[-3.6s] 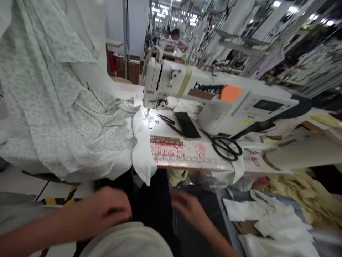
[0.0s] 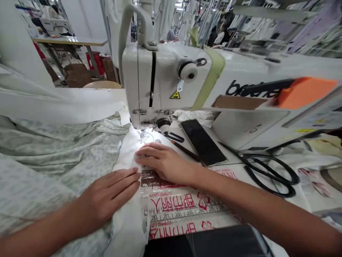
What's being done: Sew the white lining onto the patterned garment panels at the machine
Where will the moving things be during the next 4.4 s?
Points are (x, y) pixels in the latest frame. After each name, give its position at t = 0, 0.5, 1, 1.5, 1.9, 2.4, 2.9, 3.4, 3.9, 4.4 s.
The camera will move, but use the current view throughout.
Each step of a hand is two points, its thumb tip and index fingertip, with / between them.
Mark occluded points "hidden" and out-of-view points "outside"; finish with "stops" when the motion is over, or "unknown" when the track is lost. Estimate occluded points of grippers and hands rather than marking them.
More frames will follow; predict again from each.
white lining strip: (129, 200) (136, 166) (133, 162) (131, 156) (136, 153) (139, 154) (137, 169) (145, 182) (138, 166) (139, 164)
pale green patterned garment: (59, 171) (90, 156) (74, 160) (53, 152) (86, 145) (94, 148) (68, 141) (91, 151) (58, 136) (85, 145)
left hand: (127, 199)/(141, 186) (127, 205)/(144, 190) (133, 205)/(147, 191) (138, 193)/(149, 181) (135, 182)/(149, 175) (138, 189)/(151, 177) (142, 175)/(150, 171) (134, 179)/(153, 172) (137, 171)/(147, 165) (138, 188)/(150, 183)
right hand: (149, 162)/(137, 160) (150, 164)/(139, 164) (160, 154)/(145, 153) (154, 155)/(144, 153) (151, 153)/(144, 151) (153, 156)/(145, 155) (151, 149)/(143, 150) (151, 151)/(143, 152) (153, 149)/(144, 151) (153, 154)/(144, 156)

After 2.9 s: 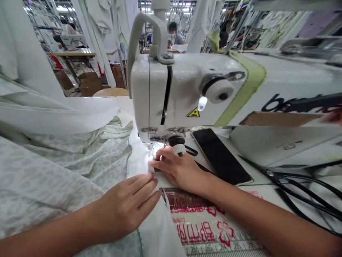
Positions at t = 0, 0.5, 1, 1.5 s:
white lining strip: (145, 196) (153, 211) (147, 193) (148, 188)
pale green patterned garment: (64, 175) (84, 180) (59, 169) (81, 175)
left hand: (151, 201)/(161, 192) (142, 204)/(164, 195) (146, 194)/(157, 184) (146, 218)/(160, 210)
right hand: (161, 164)/(152, 164) (161, 167)/(151, 167) (163, 164)/(153, 166) (163, 170)/(153, 171)

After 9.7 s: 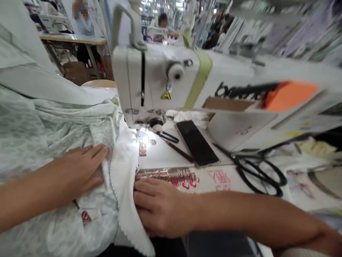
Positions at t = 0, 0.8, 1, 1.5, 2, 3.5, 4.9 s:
white lining strip: (124, 175) (126, 179) (127, 184) (129, 184) (128, 178) (124, 176) (126, 168)
pale green patterned garment: (61, 143) (48, 152) (54, 148) (59, 145) (56, 145) (63, 152) (62, 147)
left hand: (104, 174)/(110, 146) (120, 199)/(139, 177) (125, 188)/(144, 174) (122, 158)/(132, 156) (113, 197)/(119, 189) (118, 194)/(136, 184) (118, 191)/(136, 183)
right hand: (135, 220)/(142, 210) (136, 214)/(136, 210) (134, 215)/(136, 210) (141, 244)/(138, 238) (139, 250)/(147, 249) (145, 178)/(143, 178) (145, 174)/(140, 170)

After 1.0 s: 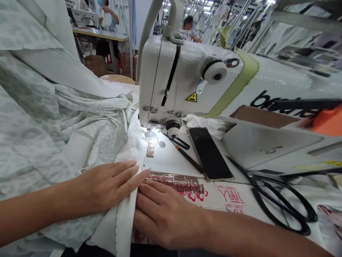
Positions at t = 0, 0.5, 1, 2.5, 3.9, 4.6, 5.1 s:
white lining strip: (130, 182) (131, 183) (131, 175) (128, 173) (131, 166) (131, 164) (133, 172)
pale green patterned garment: (64, 136) (69, 133) (66, 133) (72, 141) (72, 136) (74, 133) (77, 131)
left hand: (127, 186)/(149, 175) (128, 155)/(138, 154) (115, 193)/(121, 186) (120, 191)/(139, 184) (121, 188)/(139, 183) (117, 197)/(136, 188) (135, 158)/(146, 152)
right hand: (135, 216)/(136, 211) (138, 248)/(135, 240) (135, 253)/(143, 253) (149, 179)/(146, 178) (149, 174)/(144, 170) (147, 181)/(140, 173) (151, 184)/(150, 185)

